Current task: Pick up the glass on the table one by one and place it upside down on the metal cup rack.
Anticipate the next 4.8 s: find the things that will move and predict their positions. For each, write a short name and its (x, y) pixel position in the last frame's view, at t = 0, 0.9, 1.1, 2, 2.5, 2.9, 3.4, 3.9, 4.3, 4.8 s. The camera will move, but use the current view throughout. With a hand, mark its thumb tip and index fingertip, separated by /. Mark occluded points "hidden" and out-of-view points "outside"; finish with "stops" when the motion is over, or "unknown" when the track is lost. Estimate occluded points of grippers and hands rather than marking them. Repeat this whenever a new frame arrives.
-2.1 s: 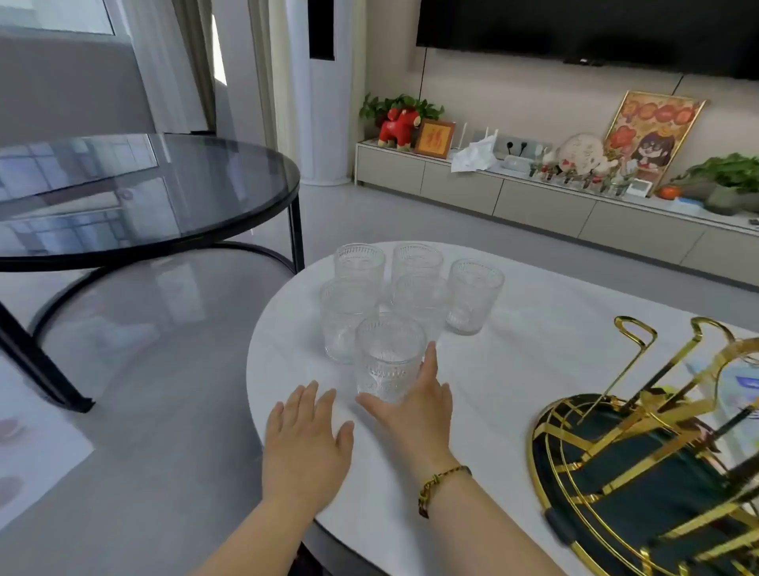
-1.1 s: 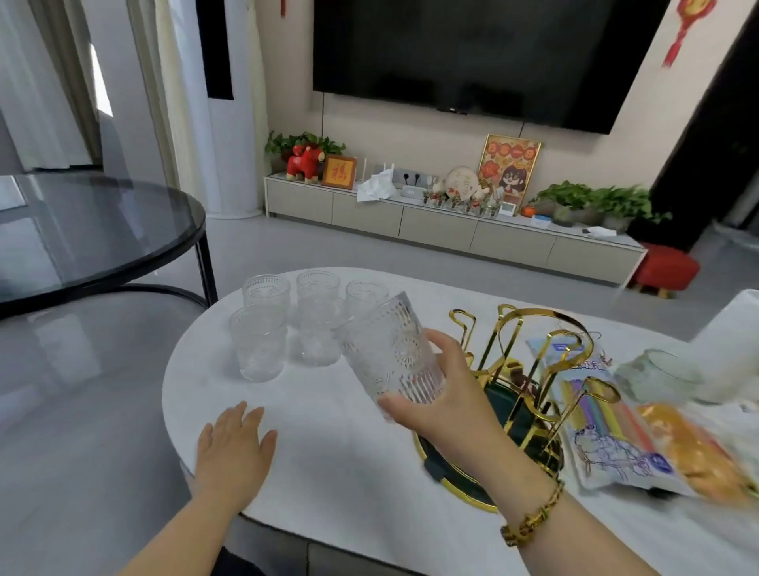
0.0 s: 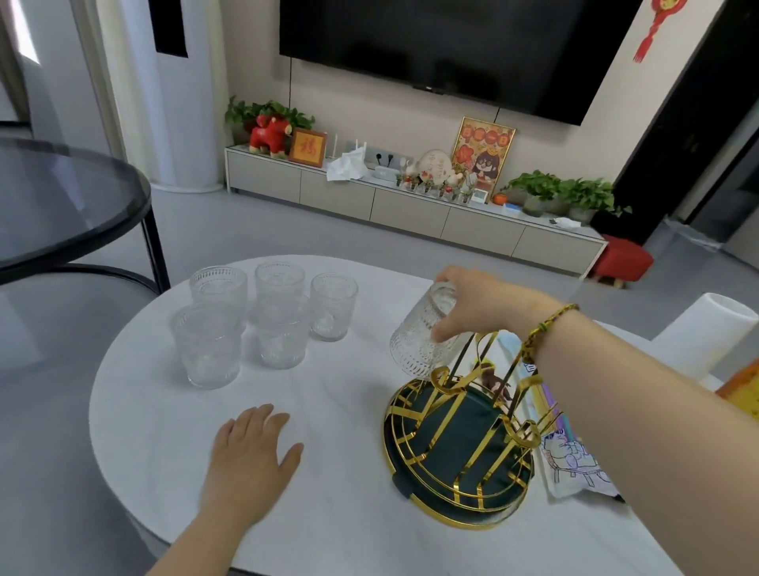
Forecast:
clear embossed glass: (431, 330) (421, 349) stops
clear embossed glass: (208, 344) (208, 344) (208, 344) (209, 338) (308, 268) (545, 246) (529, 285) (487, 326) (481, 340) (483, 339)
left hand: (298, 433)/(286, 402) (297, 430)/(285, 399) (278, 432)/(268, 404) (190, 434)/(184, 414) (257, 439)/(257, 413) (406, 476)/(407, 426) (407, 477)/(402, 421) (405, 473)/(401, 419) (401, 470)/(401, 418) (400, 466)/(397, 414)
right hand: (425, 336)/(431, 279) (410, 349)/(420, 292) (373, 314)/(384, 261) (181, 369)/(222, 331) (281, 301)/(328, 261) (541, 274)/(580, 212) (511, 279)/(547, 236) (473, 324)/(480, 279) (467, 347)/(468, 301) (473, 321)/(484, 281)

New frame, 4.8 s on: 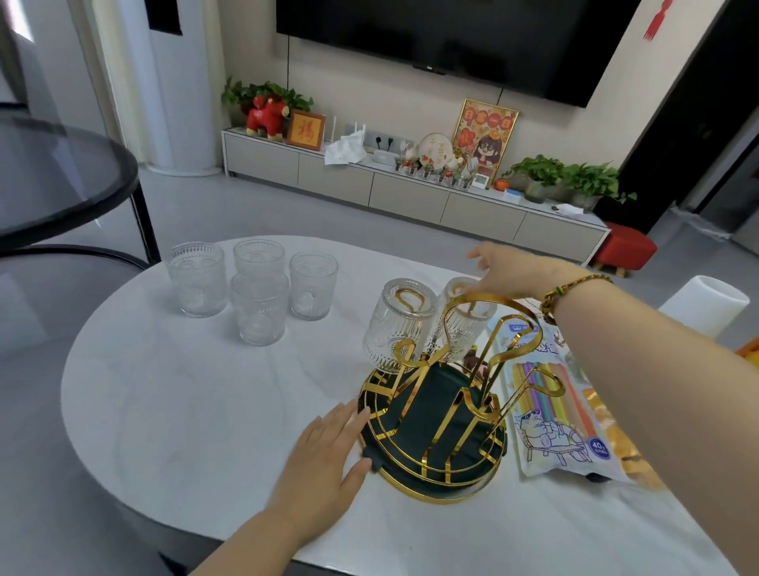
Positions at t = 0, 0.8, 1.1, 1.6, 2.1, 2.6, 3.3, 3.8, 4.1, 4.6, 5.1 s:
clear embossed glass: (260, 308) (260, 308) (263, 299) (278, 307) (386, 288) (643, 281) (534, 320) (508, 335) (502, 346) stops
left hand: (368, 441)/(367, 390) (220, 448)/(215, 418) (219, 416)/(217, 391) (219, 413)/(215, 383) (348, 440)/(346, 387) (379, 453)/(387, 415) (375, 460)/(385, 415) (376, 455)/(387, 413) (371, 482)/(387, 413) (377, 446)/(385, 442) (376, 436)/(380, 461)
right hand: (447, 297)/(462, 258) (248, 329)/(295, 299) (232, 323)/(278, 297) (245, 334)/(287, 303) (354, 332)/(413, 268) (640, 289)/(687, 245) (531, 326)/(542, 267) (516, 353)/(507, 285) (504, 360)/(492, 301) (517, 353)/(506, 289) (461, 325)/(448, 266)

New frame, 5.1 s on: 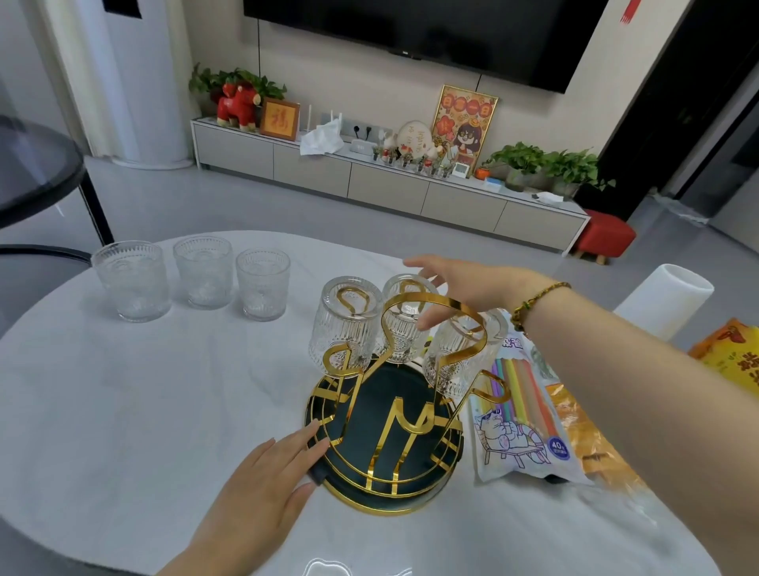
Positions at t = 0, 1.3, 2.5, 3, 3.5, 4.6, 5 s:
clear embossed glass: (262, 284) (262, 284) (265, 278) (231, 324) (492, 420) (493, 395) (475, 412)
left hand: (312, 450)/(326, 473) (293, 462)/(302, 421) (118, 445)/(112, 435) (124, 439)/(107, 403) (299, 476)/(305, 424) (328, 487)/(333, 430) (333, 493)/(335, 433)
right hand: (409, 326)/(400, 262) (453, 243)/(441, 234) (233, 295)/(278, 282) (185, 350)/(243, 310) (488, 515)/(526, 383) (473, 418)/(481, 328) (451, 431)/(469, 351)

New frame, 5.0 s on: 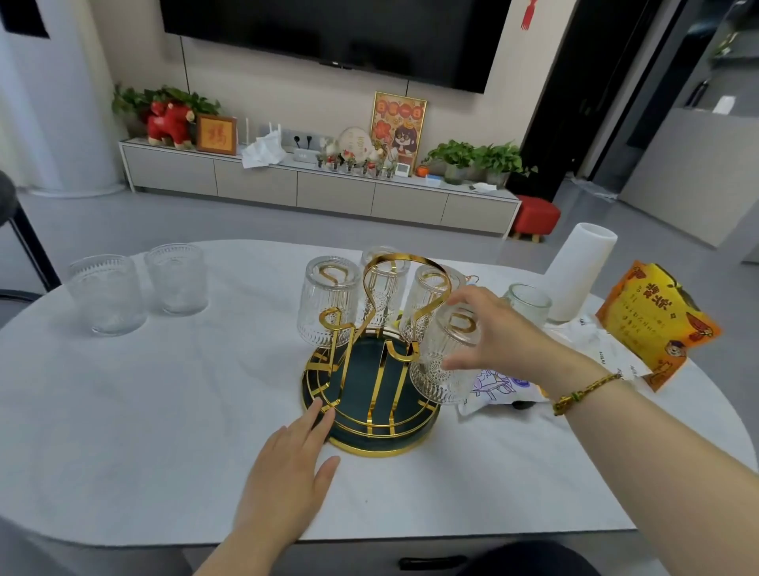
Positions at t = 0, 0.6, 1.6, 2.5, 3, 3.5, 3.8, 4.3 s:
clear embossed glass: (178, 279) (178, 279) (178, 279) (183, 288) (233, 310) (450, 323) (456, 321) (404, 346)
left hand: (339, 444)/(332, 395) (340, 446)/(331, 396) (117, 419)/(92, 393) (115, 420)/(90, 395) (212, 433)/(202, 396) (264, 437)/(262, 402) (294, 431)/(295, 386) (327, 428)/(337, 386)
right hand: (432, 364)/(437, 300) (437, 359)/(442, 303) (161, 327)/(210, 292) (153, 310)/(200, 293) (218, 344)/(285, 274) (469, 355)/(486, 261) (446, 321)/(465, 247) (385, 348)/(386, 271)

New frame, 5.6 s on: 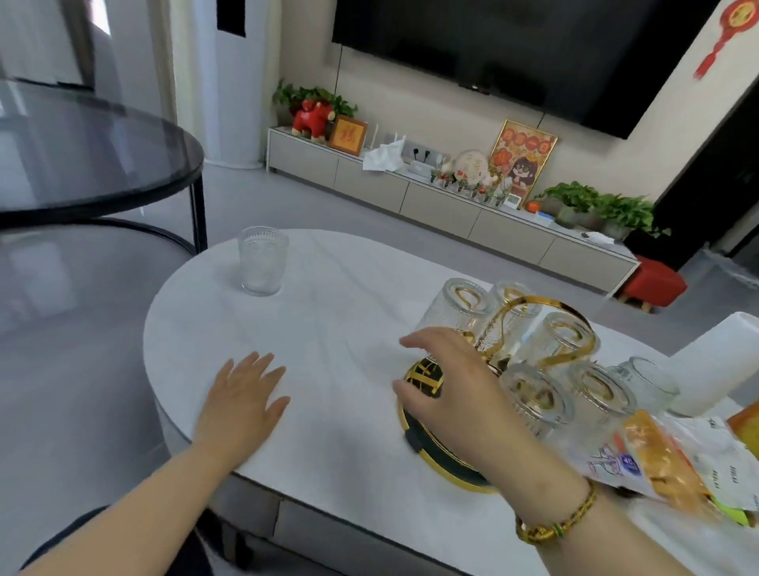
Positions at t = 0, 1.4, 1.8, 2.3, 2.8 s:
clear embossed glass: (262, 260) (319, 265) (471, 298) (527, 317) (473, 343)
left hand: (289, 384)/(283, 351) (243, 371)/(231, 345) (371, 417)/(376, 380) (397, 443)/(411, 407) (398, 443)/(413, 406)
right hand: (387, 378)/(387, 333) (291, 290)/(341, 251) (457, 339)/(505, 274) (521, 327)/(534, 250) (462, 353)/(459, 280)

